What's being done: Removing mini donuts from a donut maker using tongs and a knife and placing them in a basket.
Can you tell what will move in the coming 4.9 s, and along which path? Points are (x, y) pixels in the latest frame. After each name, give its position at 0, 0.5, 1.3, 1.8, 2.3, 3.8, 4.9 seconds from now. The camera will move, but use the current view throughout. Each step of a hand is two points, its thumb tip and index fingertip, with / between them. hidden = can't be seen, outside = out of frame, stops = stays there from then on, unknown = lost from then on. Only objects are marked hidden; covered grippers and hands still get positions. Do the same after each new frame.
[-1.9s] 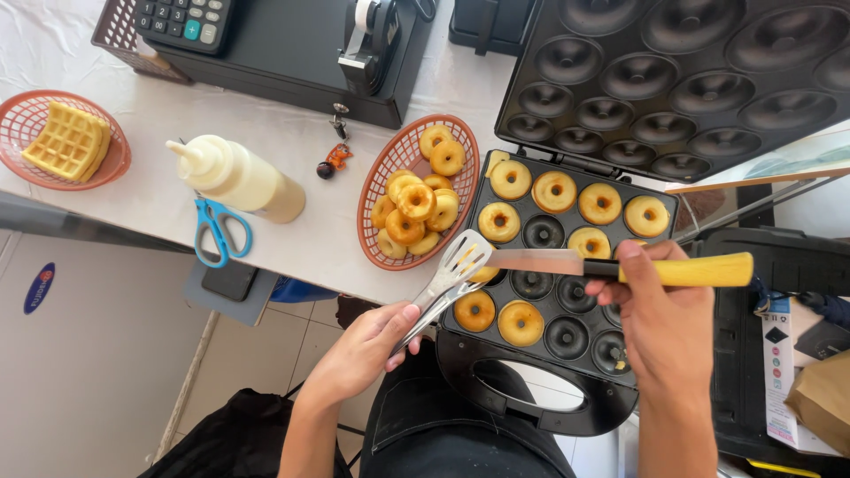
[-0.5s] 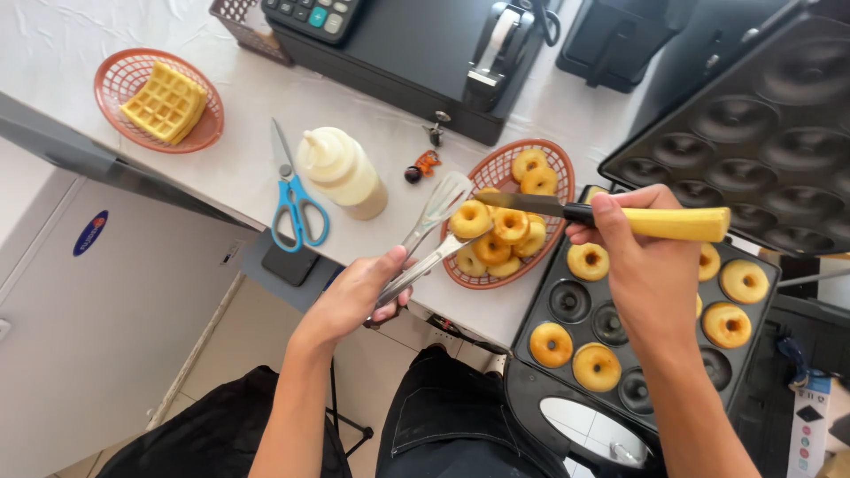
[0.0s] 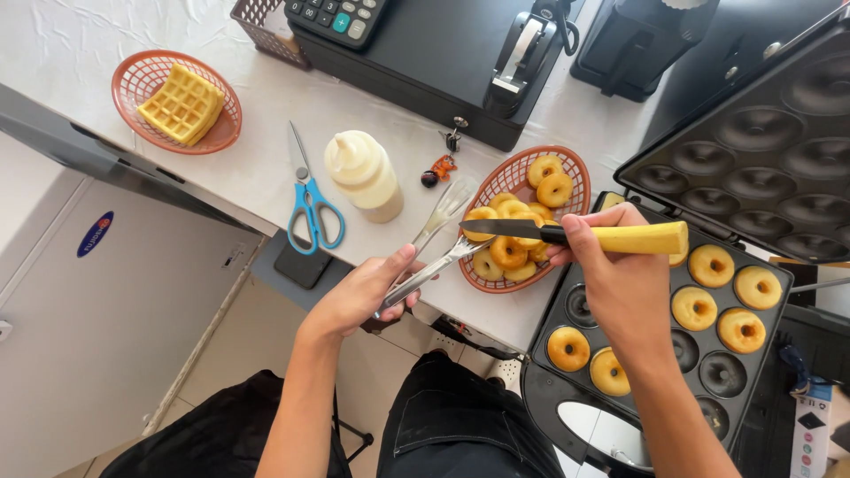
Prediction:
metal slotted tongs: (426, 254) (405, 259) (431, 254) outside (673, 370) (555, 311) (534, 286)
yellow-handled knife: (574, 235) (581, 234) outside outside (836, 405) (740, 374) (728, 340)
left hand: (409, 245)/(429, 279) (380, 272)/(389, 312) (415, 288)/(424, 273) outside/(666, 452) (633, 400)/(624, 370) (547, 340)/(526, 316) (528, 322)/(501, 298)
right hand: (571, 219)/(573, 230) (584, 213)/(587, 226) outside outside outside (724, 357)/(748, 365) (741, 340)/(749, 334)

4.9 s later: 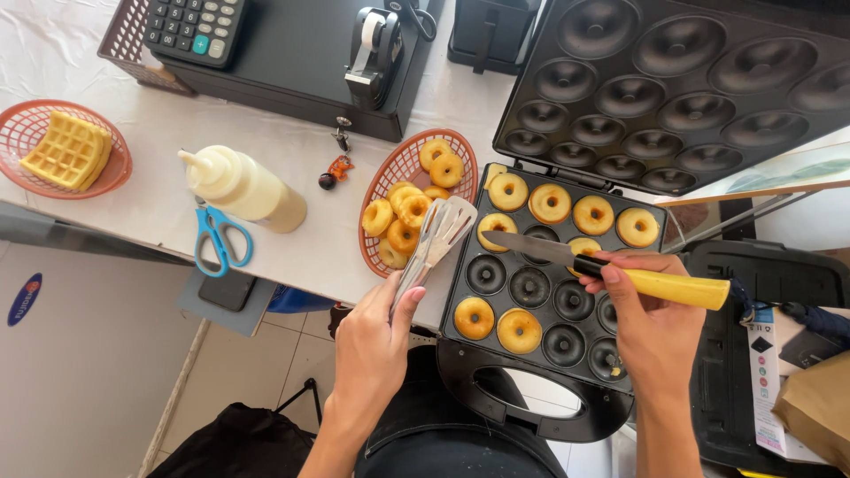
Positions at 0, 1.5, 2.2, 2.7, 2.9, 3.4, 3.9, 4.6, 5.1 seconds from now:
metal slotted tongs: (424, 255) (426, 257) (428, 255) (439, 254) (442, 255) (436, 254) (440, 258) (434, 266) (435, 270)
left hand: (417, 289)/(400, 273) (418, 290)/(404, 272) (422, 286)/(406, 268) (432, 285)/(416, 267) (435, 286)/(419, 268) (430, 286)/(414, 267) (431, 289)/(417, 270) (425, 298)/(412, 280) (428, 301)/(411, 284)
right hand: (609, 267)/(617, 260) (619, 266)/(625, 260) (630, 276)/(636, 272) (627, 276)/(633, 273) (627, 279)/(633, 277) (634, 273)/(639, 269) (629, 286)/(631, 283) (622, 276)/(624, 274) (619, 279)/(622, 279)

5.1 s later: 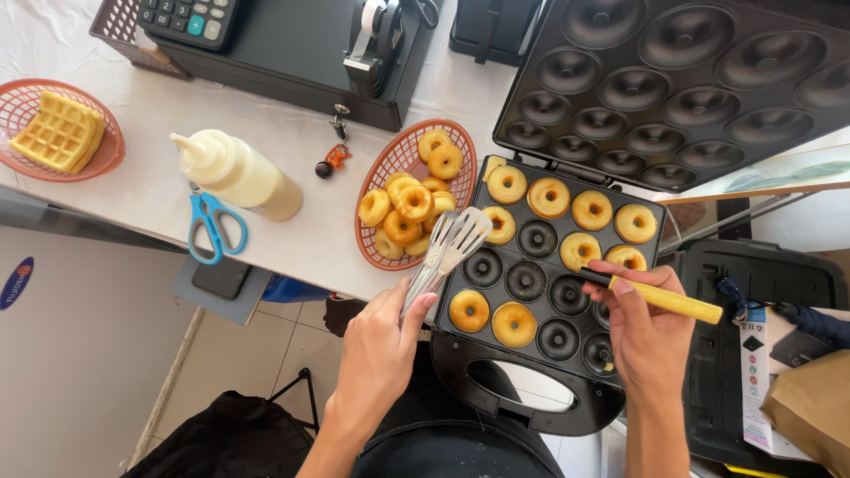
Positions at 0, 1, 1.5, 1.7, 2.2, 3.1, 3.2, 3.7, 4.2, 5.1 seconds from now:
metal slotted tongs: (437, 263) (447, 264) (452, 265) (455, 263) (458, 259) (462, 249) (479, 258) (470, 249) (464, 243) (458, 245)
yellow-handled knife: (604, 279) (607, 288) (618, 286) (615, 293) (613, 288) (574, 295) (577, 293) (571, 303) (570, 308) (526, 324)
left hand: (429, 295)/(412, 277) (433, 292)/(422, 278) (437, 293)/(425, 285) (438, 290)/(426, 283) (439, 288)/(428, 282) (445, 286)/(433, 259) (466, 288)/(448, 264) (460, 280)/(440, 257) (453, 275)/(436, 255) (446, 272)/(434, 255)
right hand: (623, 277)/(626, 277) (625, 285)/(628, 284) (634, 284)/(640, 283) (628, 292)/(639, 291) (624, 285)/(637, 286) (559, 301)/(578, 290) (565, 303)/(584, 292) (558, 309)/(577, 302) (556, 315)/(576, 307) (498, 350)/(514, 326)

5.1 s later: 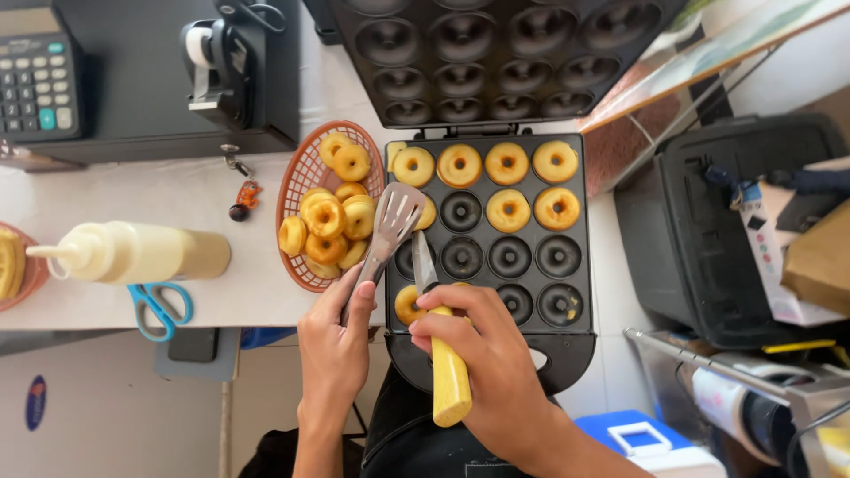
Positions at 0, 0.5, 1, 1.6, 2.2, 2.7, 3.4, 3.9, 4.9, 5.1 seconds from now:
metal slotted tongs: (377, 250) (386, 249) (384, 247) (395, 240) stops
yellow-handled knife: (438, 316) (438, 319) (459, 307) (540, 282) (511, 305) (516, 296) (491, 299) (488, 301) (502, 286) (490, 292)
left hand: (367, 282)/(361, 266) (374, 282)/(371, 269) (375, 282)/(372, 268) (386, 273)/(377, 256) stops
right hand: (423, 349)/(419, 324) (431, 353)/(417, 326) (443, 335)/(446, 299) (528, 267)/(557, 276) (495, 294)/(522, 302) (503, 282)/(528, 292) (475, 287)/(500, 291) (470, 290)/(492, 292) (484, 276)/(509, 283) (474, 283)/(497, 287)

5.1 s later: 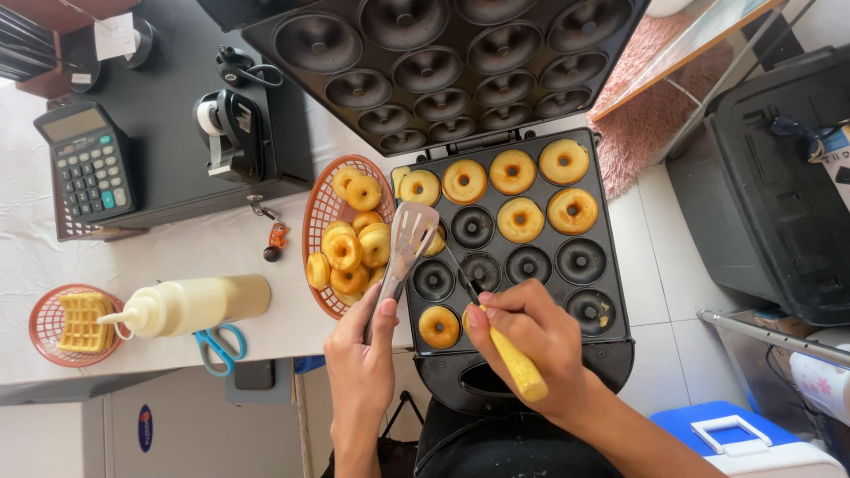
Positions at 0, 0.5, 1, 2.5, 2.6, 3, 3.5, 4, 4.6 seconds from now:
metal slotted tongs: (398, 266) (395, 268) (391, 268) (366, 288) (362, 290) (360, 291) (351, 276) (370, 291) (380, 317)
yellow-handled knife: (487, 316) (487, 307) (488, 313) (512, 228) (516, 231) (534, 220) (540, 208) (535, 210) (560, 215)
left hand: (389, 300)/(380, 285) (387, 300)/(379, 283) (383, 302)/(377, 284) (358, 327)/(350, 305) (354, 328)/(346, 307) (352, 329)/(342, 306) (346, 313)/(333, 291) (362, 324)/(351, 300) (372, 352)/(368, 325)
right hand: (472, 307)/(492, 312) (468, 301)/(491, 307) (467, 310)/(486, 315) (522, 221)/(526, 218) (528, 223)/(530, 219) (550, 212)/(549, 210) (551, 195)/(556, 195) (546, 194)/(555, 196) (581, 197)/(593, 214)

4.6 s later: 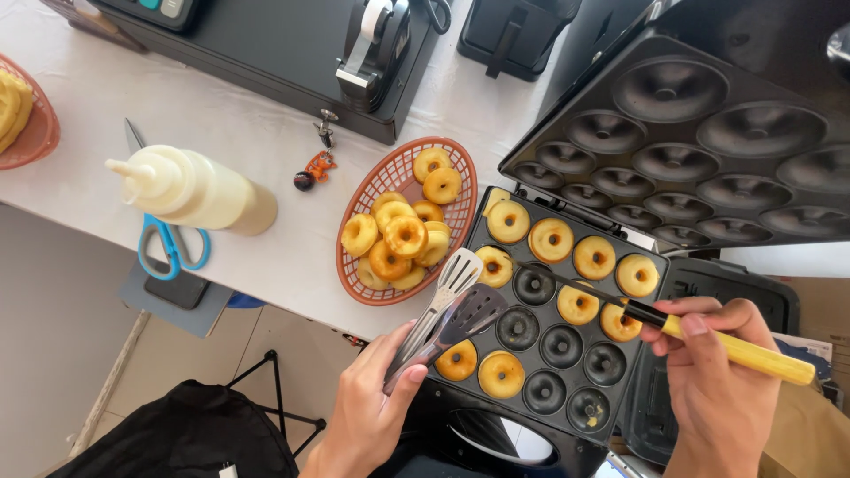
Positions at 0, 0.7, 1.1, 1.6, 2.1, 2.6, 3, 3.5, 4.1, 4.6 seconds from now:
metal slotted tongs: (438, 325) (444, 319) (430, 329) (444, 323) (455, 321) (457, 314) (456, 306) (458, 301) stops
yellow-handled knife: (661, 320) (638, 321) (627, 316) (636, 312) (631, 335) (644, 336) (623, 349) (610, 353) (598, 375) (655, 367)
golden mini donut: (493, 267) (493, 267) (493, 267) (493, 267) (493, 267) (493, 267) (506, 260) (509, 260) (508, 254) (517, 238)
left hand: (422, 362)/(411, 324) (424, 353)/(418, 333) (414, 371)/(411, 341) (433, 357)/(422, 347) (441, 359)/(430, 346) (439, 351)/(428, 343) (438, 342)/(427, 335) (438, 336)/(426, 341) stops
right hand: (695, 318)/(698, 338) (669, 318)/(672, 330) (657, 313)/(660, 319) (667, 309)/(672, 316) (657, 329)/(663, 331) (661, 337)/(669, 327) (607, 356)/(618, 336) (598, 361)/(607, 337) (580, 389)/(592, 370) (641, 379)/(661, 363)

